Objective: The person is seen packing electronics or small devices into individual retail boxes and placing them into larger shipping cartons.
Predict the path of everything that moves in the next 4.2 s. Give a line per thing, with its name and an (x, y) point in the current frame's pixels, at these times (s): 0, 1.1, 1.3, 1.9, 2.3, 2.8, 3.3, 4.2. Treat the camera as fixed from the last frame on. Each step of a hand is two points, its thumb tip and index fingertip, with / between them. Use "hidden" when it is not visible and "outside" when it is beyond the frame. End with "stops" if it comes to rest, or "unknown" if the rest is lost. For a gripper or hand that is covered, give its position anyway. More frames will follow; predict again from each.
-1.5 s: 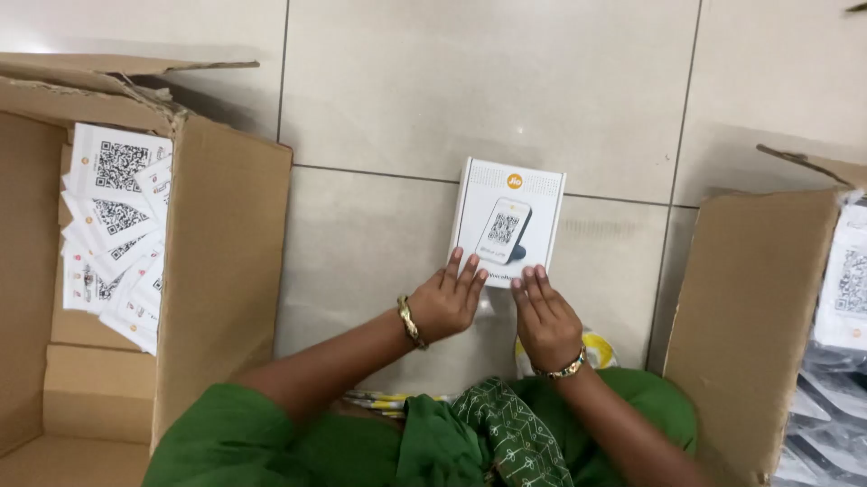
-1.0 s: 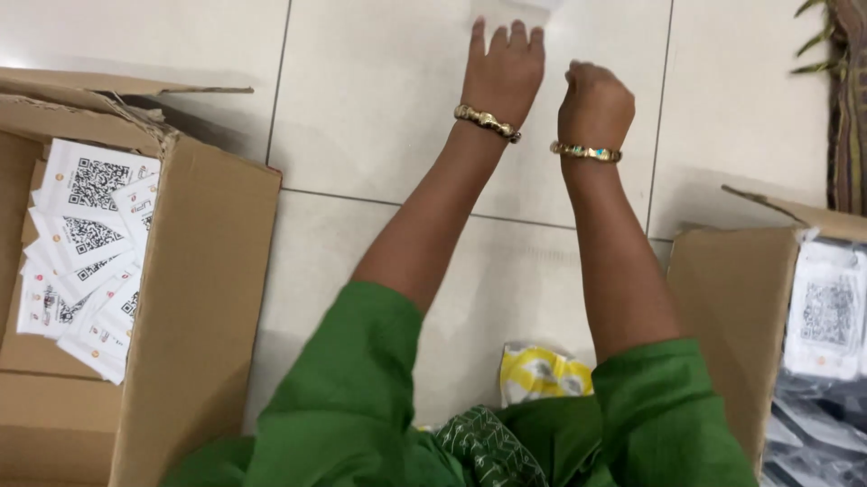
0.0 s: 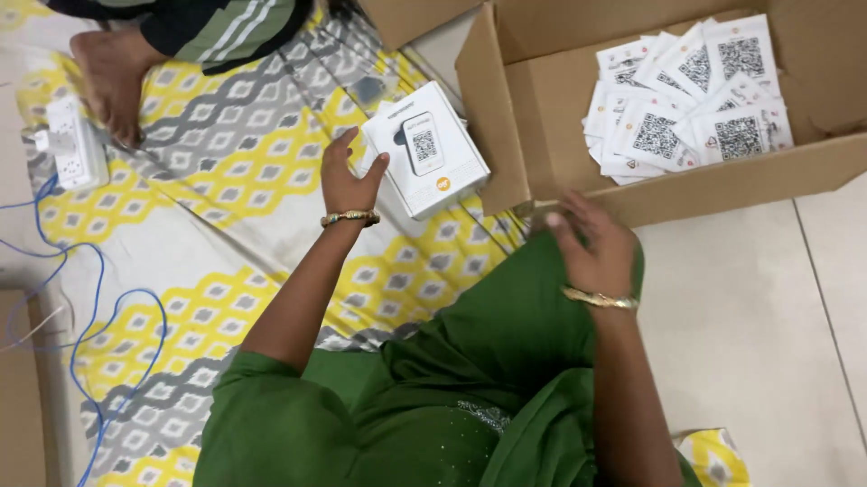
white Jio retail box: (424, 149) (800, 352) (808, 371) (742, 370) (746, 383) (794, 386) (780, 380) (748, 380)
left hand: (383, 157)/(361, 131) (853, 285)/outside (778, 329)/(776, 263) (702, 340)/(742, 303) (706, 333)/(743, 309) (705, 337)/(751, 317) (685, 355)/(768, 325) (665, 352)/(755, 329)
right hand: (550, 219)/(565, 190) (816, 403)/(865, 367) (788, 412)/(787, 409) (710, 404)/(685, 394) (701, 442)/(684, 437) outside (720, 386)/(758, 367) (697, 374)/(753, 333)

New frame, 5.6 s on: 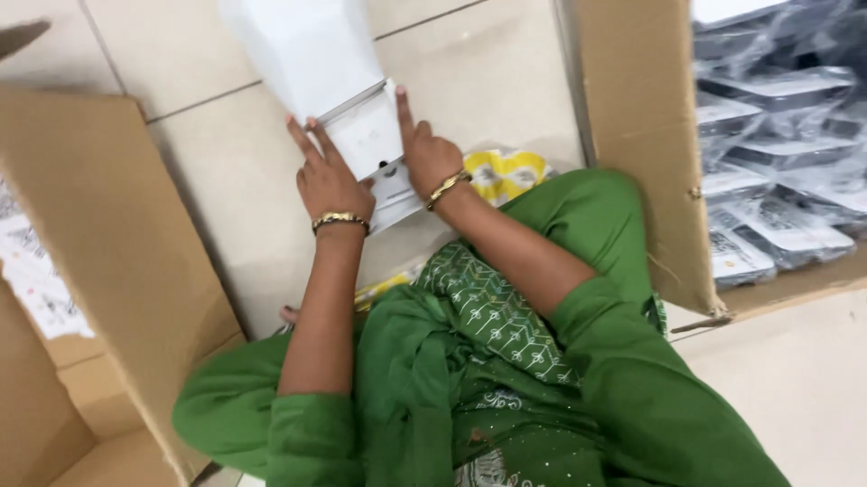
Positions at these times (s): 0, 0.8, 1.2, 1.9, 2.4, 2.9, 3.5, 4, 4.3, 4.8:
white Jio retail box: (363, 149) (344, 128) (344, 128) (344, 128) (344, 128) (344, 128) (348, 132) (353, 137) stops
plastic-wrapped QR speaker device: hidden outside outside (602, 125) (373, 162) (376, 146) (364, 144) (346, 145) stops
white QR code card: hidden hidden hidden hidden hidden hidden hidden (63, 278) (82, 283) outside
left hand: (370, 184)/(306, 120) (703, 5)/outside (739, 41)/(767, 30) (689, 16)/(637, 11) (311, 125)/(333, 150) (383, 186)/(335, 145) (302, 188)/(288, 177) (69, 284)/outside (123, 289)/(59, 284) outside
right hand: (415, 153)/(406, 88) (704, 49)/(701, 33) (716, 46)/(715, 21) (722, 56)/(771, 12) (374, 121)/(384, 81) (382, 176)/(371, 132) (326, 173)/(340, 134) outside (76, 285)/(35, 268) outside

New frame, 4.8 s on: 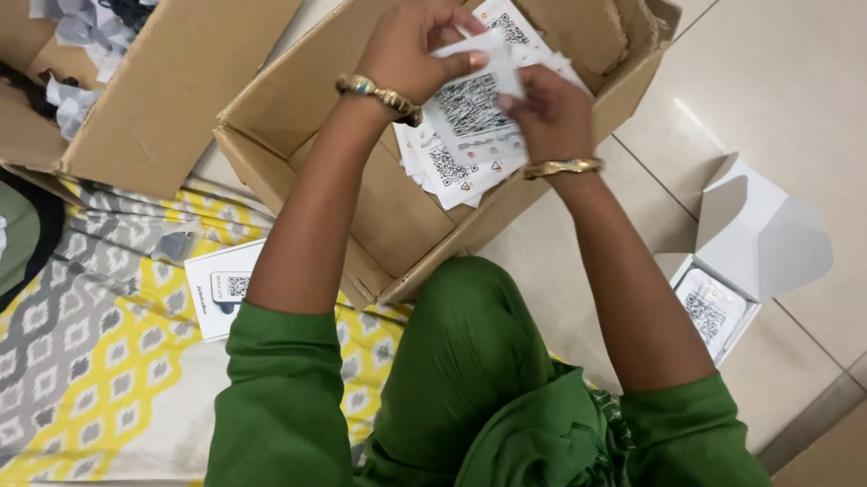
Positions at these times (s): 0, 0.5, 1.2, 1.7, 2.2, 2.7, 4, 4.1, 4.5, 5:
white Jio retail box: (714, 298) (714, 298) (714, 298) (714, 298) (697, 340) (729, 352) (695, 353) (691, 348) (683, 335) (680, 333)
white QR code card: (474, 106) (735, 337) (708, 349) (704, 350) (711, 357) (720, 356) hidden hidden hidden hidden
left hand: (480, 63)/(476, 33) (679, 344)/(696, 289) (676, 387)/(691, 323) (671, 390)/(690, 324) (670, 394)/(688, 328) (682, 388)/(678, 337) (640, 325)/(693, 325) (643, 342)/(684, 324) (644, 362)/(626, 290) (632, 363)/(611, 350)
right hand: (499, 104)/(504, 85) (757, 348)/(809, 332) (703, 398)/(742, 367) (704, 403)/(712, 382) outside/(815, 288) (790, 378)/(817, 355) (770, 433)/(762, 384) (764, 436)/(744, 386) (701, 405)/(710, 391) (681, 416)/(673, 393)

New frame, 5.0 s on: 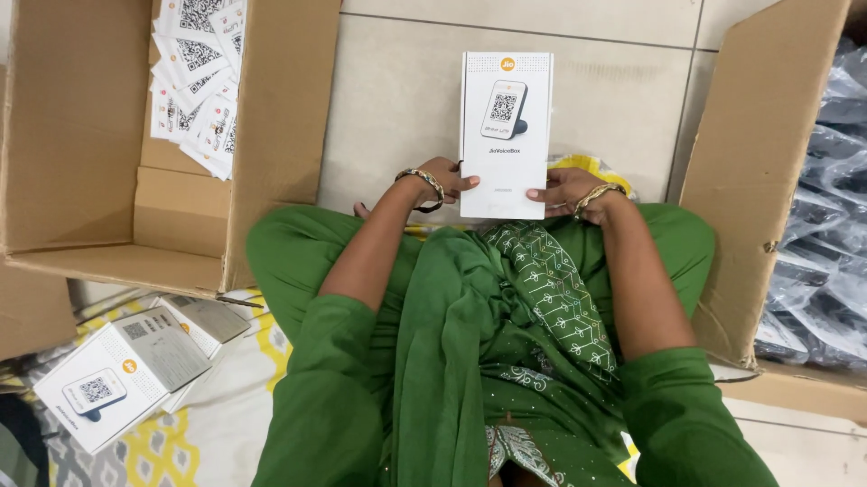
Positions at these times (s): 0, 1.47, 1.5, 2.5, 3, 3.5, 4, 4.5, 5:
white Jio retail box: (505, 129) (505, 120) (506, 106) hidden hidden hidden hidden hidden hidden
white Jio retail box: (111, 381) (111, 381) (111, 381) (111, 381) (167, 350) (115, 353) (485, 76) (536, 127) (539, 120)
left hand: (479, 182)/(467, 186) (475, 180)/(482, 162) (475, 171)/(481, 153) (271, 252)/(255, 238) (141, 387)/(146, 391) (164, 403)/(166, 391) (468, 161)/(434, 138) (516, 171)/(502, 186) (504, 168)/(497, 164)
right hand: (528, 194)/(529, 181) (526, 174)/(522, 158) (525, 163)/(522, 147) (414, 119)/(412, 98) (232, 349)/(218, 312) (221, 355)/(173, 291) (526, 86)/(560, 35) (559, 125)/(589, 90) (534, 237)/(528, 145)

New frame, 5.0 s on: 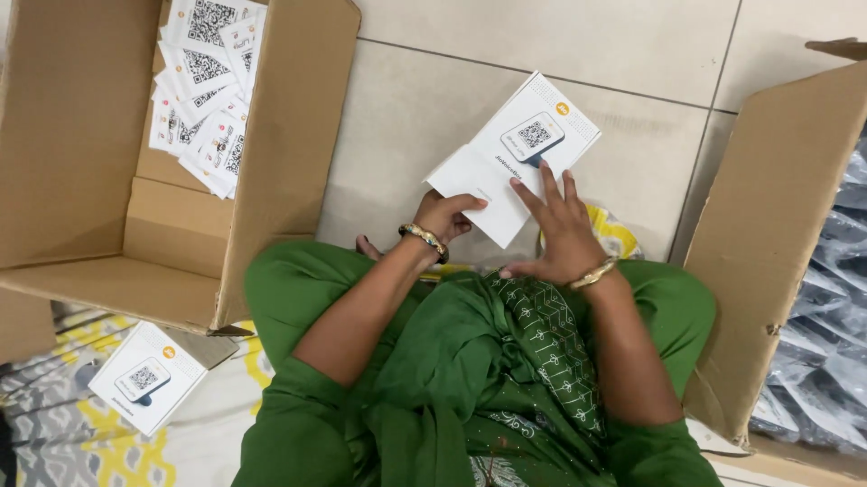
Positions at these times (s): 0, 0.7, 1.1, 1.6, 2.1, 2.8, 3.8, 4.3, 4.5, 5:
white Jio retail box: (522, 156) (499, 172) (501, 161) (507, 162) (491, 148) (511, 151) (511, 151) (511, 151) (511, 151) (517, 161)
plastic-wrapped QR speaker device: hidden hidden hidden hidden outside outside (580, 248) (505, 177) (513, 168) (515, 165)
left hand: (481, 200)/(477, 192) (504, 223)/(503, 185) (506, 228)/(494, 187) (497, 246)/(494, 210) (494, 242)/(483, 219) (807, 321)/(823, 298) (579, 211)/(579, 185) (491, 155)/(455, 132) (500, 201)/(478, 136) (504, 218)/(486, 160)
right hand: (507, 278)/(510, 179) (553, 212)/(573, 154) (621, 93)/(630, 53) (507, 180)/(512, 154) (499, 170)/(496, 148) outside (618, 193)/(630, 174) (527, 162)/(547, 132) (537, 157)/(569, 131) (530, 228)/(562, 136)

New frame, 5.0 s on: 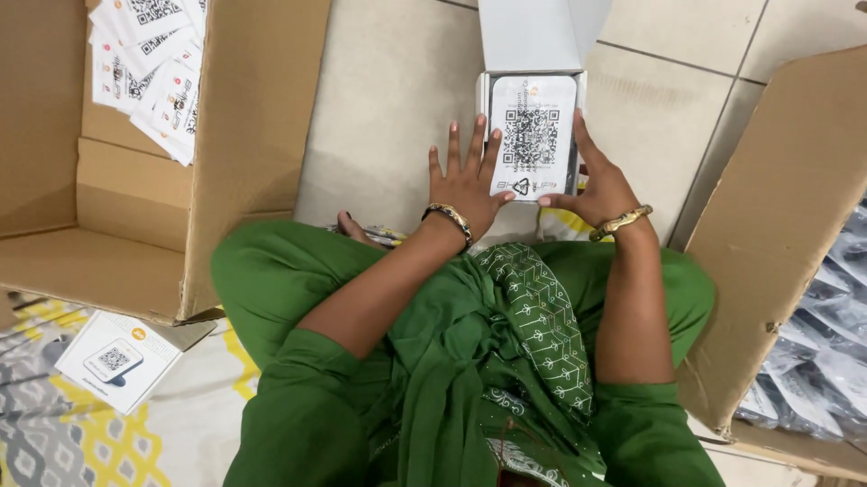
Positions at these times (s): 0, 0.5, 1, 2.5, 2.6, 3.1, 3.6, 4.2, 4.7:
white Jio retail box: (531, 133) (541, 122) (528, 98) (528, 98) (528, 98) (528, 98) (533, 119) (562, 125) (563, 125)
plastic-wrapped QR speaker device: (531, 138) (531, 134) (463, 122) hidden hidden hidden hidden hidden hidden
white QR code card: hidden hidden hidden (506, 116) (525, 121) (533, 122) (535, 124) (551, 161) (551, 161)
left hand: (511, 195)/(495, 130) (517, 194)/(513, 119) (137, 23)/(131, 12) (475, 124)/(463, 66) (493, 140)/(482, 82) (513, 175)/(499, 111) (516, 182)/(505, 118) (498, 176)/(467, 185) (511, 145)/(519, 56)
right hand: (539, 207)/(582, 107) (544, 202)/(586, 101) (328, 104)/(319, 40) (557, 129)/(568, 109) (562, 140)/(581, 111) (546, 156)/(572, 121) outside/(606, 6) (584, 153)/(618, 71) (576, 170)/(614, 77)

